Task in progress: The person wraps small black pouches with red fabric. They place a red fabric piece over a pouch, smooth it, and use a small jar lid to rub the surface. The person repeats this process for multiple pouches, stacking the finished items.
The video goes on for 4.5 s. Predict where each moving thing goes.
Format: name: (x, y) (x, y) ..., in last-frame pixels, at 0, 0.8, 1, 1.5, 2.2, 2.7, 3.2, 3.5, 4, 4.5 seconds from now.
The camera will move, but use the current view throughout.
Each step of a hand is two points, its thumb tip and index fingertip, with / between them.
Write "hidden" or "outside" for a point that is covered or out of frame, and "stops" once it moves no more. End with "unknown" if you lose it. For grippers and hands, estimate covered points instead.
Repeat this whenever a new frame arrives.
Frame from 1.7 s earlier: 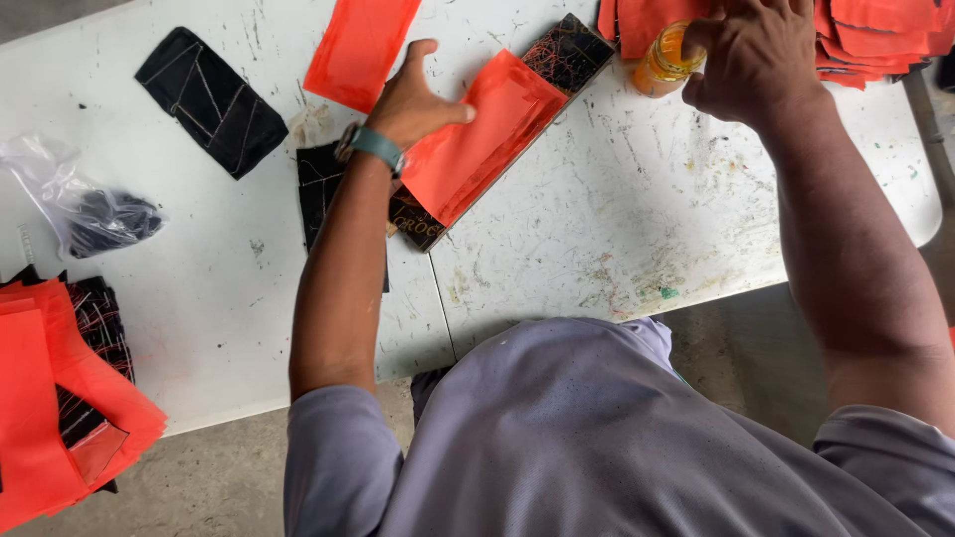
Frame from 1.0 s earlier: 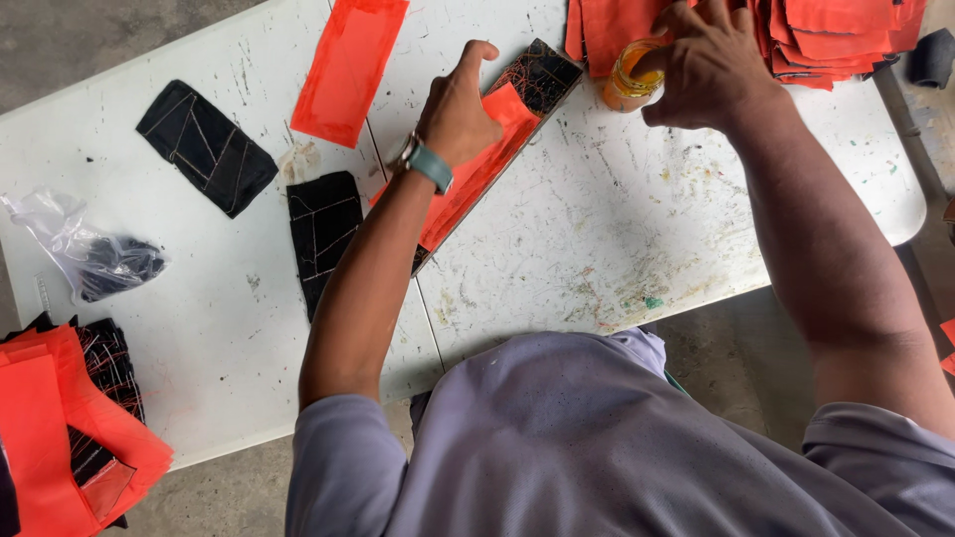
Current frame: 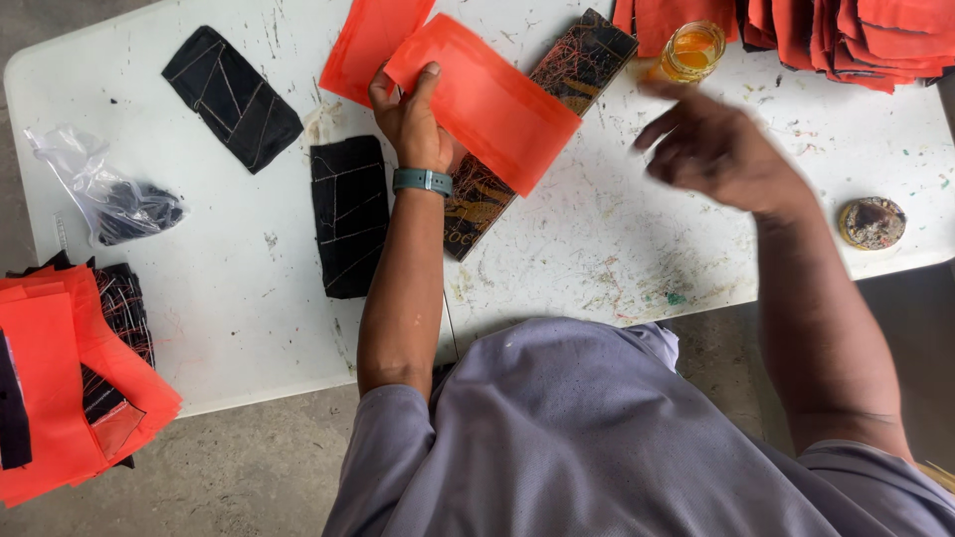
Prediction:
red fabric piece: (485, 104) (477, 110) (476, 113) (482, 105) (476, 111) (488, 79) outside outside outside outside
glass jar of amber glue: (685, 58) (685, 58) (685, 58) (685, 58) (685, 58) (685, 58) (685, 58) (685, 58) (685, 58) (679, 77)
stained round jar lid: (871, 222) (871, 222) (871, 222) (871, 222) (871, 222) (871, 222) (857, 206) (855, 181) (703, 17) (705, 52)
left hand: (432, 69)/(396, 60) (428, 67)/(395, 64) (430, 66)/(394, 60) (436, 67)/(395, 60) (439, 77)/(396, 65) (468, 55)/(421, 7) outside (528, 19)/outside (440, 87)/outside outside
right hand: (659, 178)/(645, 90) (548, 231)/(531, 154) (552, 218)/(528, 141) (570, 190)/(522, 162) (570, 189)/(532, 141) (575, 213)/(563, 163) (819, 242)/(880, 185) (824, 211)/(856, 168) (678, 57)/outside (679, 101)/(686, 30)

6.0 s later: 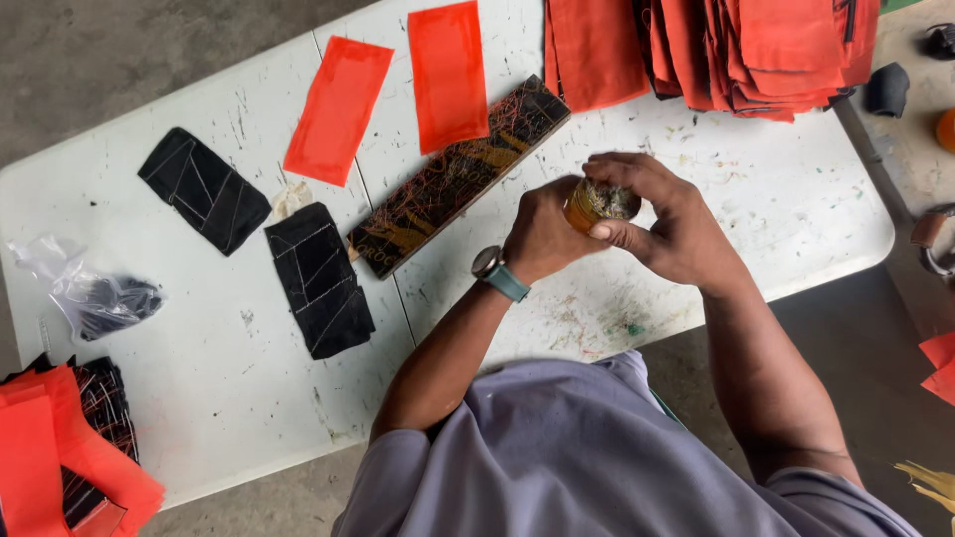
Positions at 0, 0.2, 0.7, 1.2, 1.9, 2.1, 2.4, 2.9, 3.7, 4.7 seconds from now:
glass jar of amber glue: (594, 206) (592, 240) (567, 192) (596, 306) (569, 232) (570, 299) (567, 239) (570, 239) (716, 191) hidden
stained round jar lid: (610, 195) (605, 234) (578, 180) (612, 296) (585, 223) (598, 309) (584, 235) (579, 233) (742, 182) hidden
long black patterned board: (458, 176) (458, 176) (458, 176) (458, 176) (458, 176) (458, 176) (458, 176) (458, 176) (458, 176) (488, 254)
left hand: (625, 239)/(599, 185) (602, 283)/(610, 229) (595, 219)/(559, 194) (580, 358)/(616, 306) (590, 272)/(568, 233) (576, 346)/(585, 287) (587, 289)/(575, 229) (592, 284)/(585, 224) (513, 243)/(457, 148) (471, 339)/(431, 285)
right hand: (598, 231)/(596, 171) (623, 277)/(585, 227) (589, 218)/(592, 159) (627, 342)/(589, 281) (603, 255)/(580, 212) (606, 349)/(601, 299) (645, 245)/(716, 136) (623, 238)/(593, 216) (707, 217)/(789, 135) (576, 234)/(592, 200)

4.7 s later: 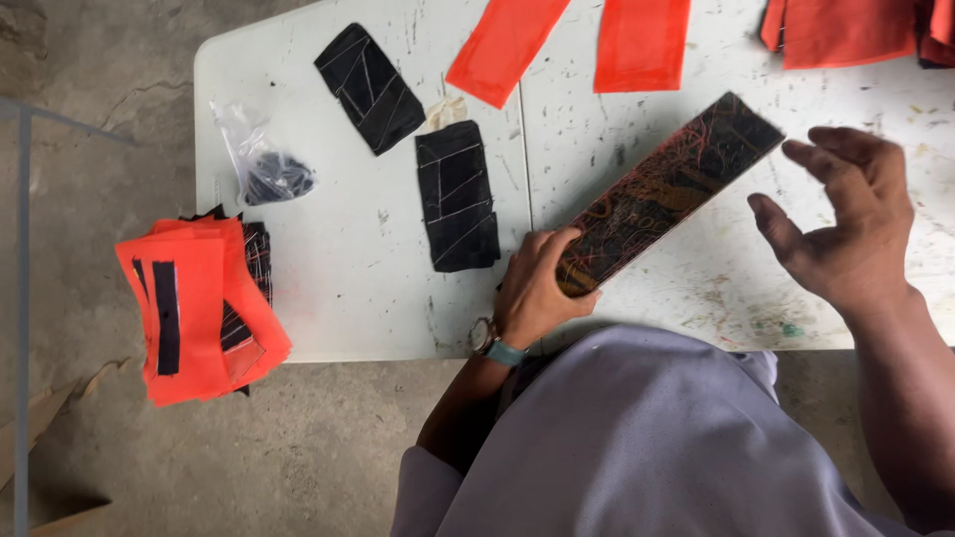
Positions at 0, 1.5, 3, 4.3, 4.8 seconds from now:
red fabric piece: (643, 37) (643, 37) (652, 64) (691, 65) (686, 122)
long black patterned board: (667, 194) (359, 279) stops
black stitched pouch: (457, 197) (612, 194) (667, 170) stops
left hand: (594, 291)/(571, 226) (604, 221)/(591, 189) (610, 225)/(601, 189) (593, 99)/(602, 81) (593, 153)/(577, 114)
right hand: (761, 201)/(802, 162) (699, 209)/(704, 165) (711, 118)/(696, 121) (897, 12)/outside (785, 112)/(825, 69)

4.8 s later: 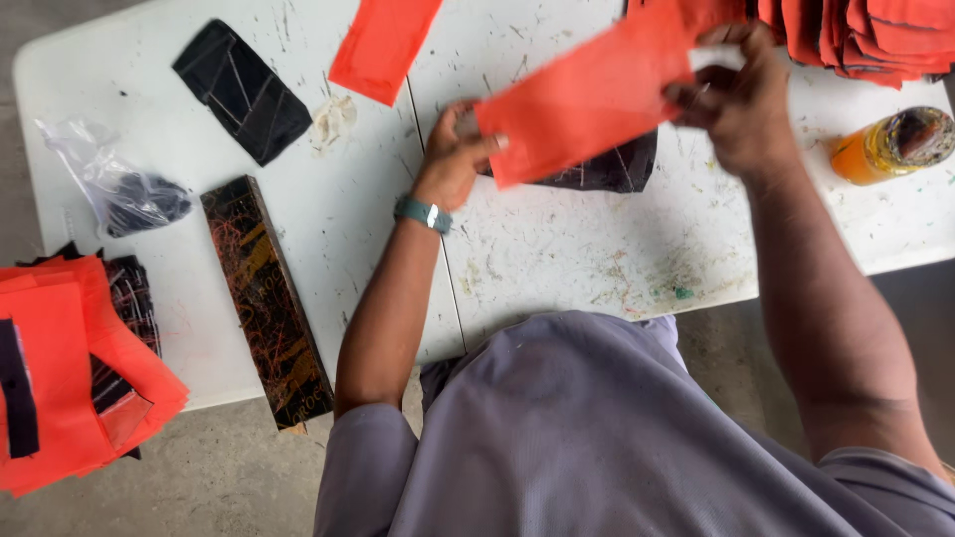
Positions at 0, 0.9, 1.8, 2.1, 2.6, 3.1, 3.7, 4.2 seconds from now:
red fabric piece: (585, 101) (580, 92) (572, 142) (571, 143) (570, 144) (570, 146) (546, 160) (560, 156)
left hand: (500, 140)/(479, 98) (462, 139)/(432, 86) (496, 174)/(458, 128) (493, 179)/(459, 127) (496, 188)/(468, 133) (495, 188)/(471, 137) (470, 205)/(433, 166) (520, 228)/(514, 188)
right hand: (672, 88)/(704, 43) (679, 54)/(699, 21) (646, 163)/(686, 104) (647, 162)/(684, 102) (651, 162)/(683, 101) (648, 161)/(680, 101) (658, 168)/(695, 104) (568, 234)/(575, 167)

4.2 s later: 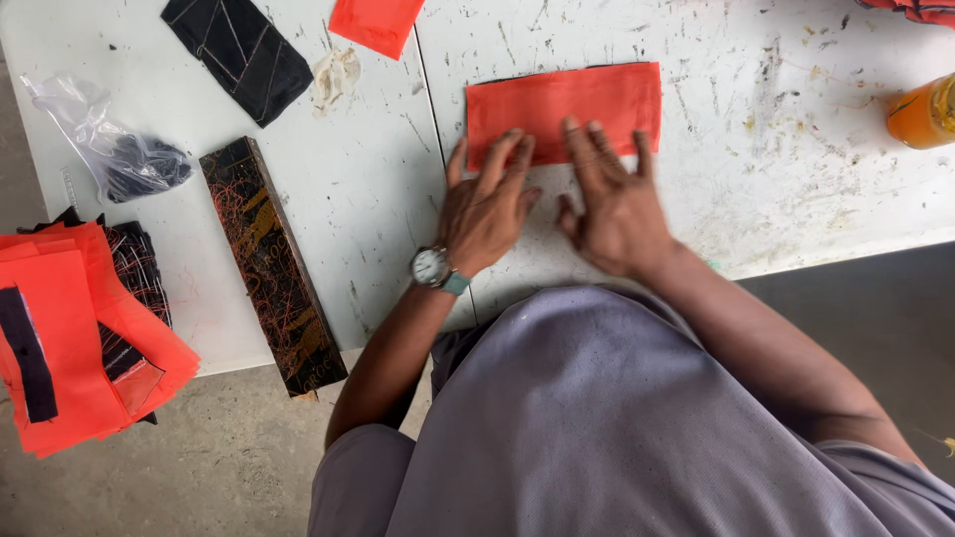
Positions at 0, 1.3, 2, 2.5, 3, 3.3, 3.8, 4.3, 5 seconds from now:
red fabric piece: (564, 113) (602, 94) (609, 92) (604, 82) stops
left hand: (521, 193)/(514, 149) (573, 84)/(563, 70) (566, 57)/(554, 58) (562, 45)/(542, 25) (498, 56)/(483, 55) (515, 96)/(489, 58) (545, 78)/(506, 36) (524, 72)/(502, 27) (579, 24)/(562, 4)
right hand: (571, 200)/(580, 126) (627, 67)/(608, 7) (627, 51)/outside (579, 93)/(586, 9) (579, 98)/(579, 24) (578, 100)/(577, 28) (577, 103)/(578, 35) (577, 104)/(575, 35) (602, 84)/(596, 22)

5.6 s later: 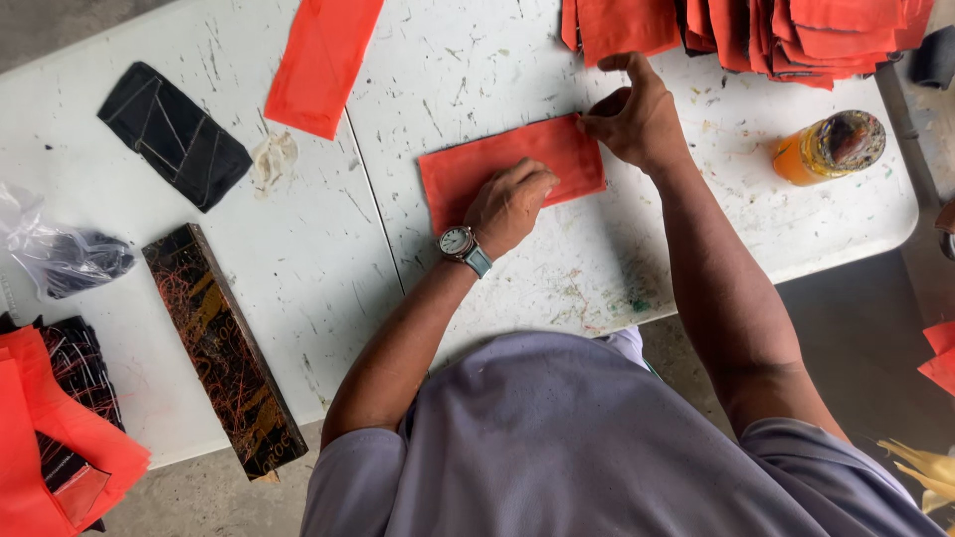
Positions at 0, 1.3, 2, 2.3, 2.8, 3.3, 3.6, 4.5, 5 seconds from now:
red fabric piece: (510, 169) (500, 164) (525, 167) (522, 168) (514, 175) (510, 169) (514, 176) (528, 181) (540, 183)
glass jar of amber glue: (822, 149) (822, 149) (822, 149) (822, 149) (623, 177) (557, 81) (564, 146) (581, 151) (550, 217)
stained round jar lid: (851, 140) (851, 140) (851, 140) (851, 140) (644, 167) (563, 64) (565, 136) (587, 144) (556, 216)
left hand: (545, 187)/(549, 183) (536, 194)/(569, 160) (494, 179)/(489, 134) (491, 173)/(484, 134) (525, 221)/(520, 184) (524, 221)/(526, 180) (526, 223)/(527, 176) (503, 232)/(516, 177) (483, 238)/(525, 177)
right hand: (584, 120)/(612, 68) (588, 120)/(605, 80) (549, 157)/(576, 88) (788, 182)/(855, 125) (619, 210)/(654, 141) (557, 134)/(545, 64) (584, 157)/(573, 93) (575, 193)/(575, 140) (573, 210)/(564, 141)

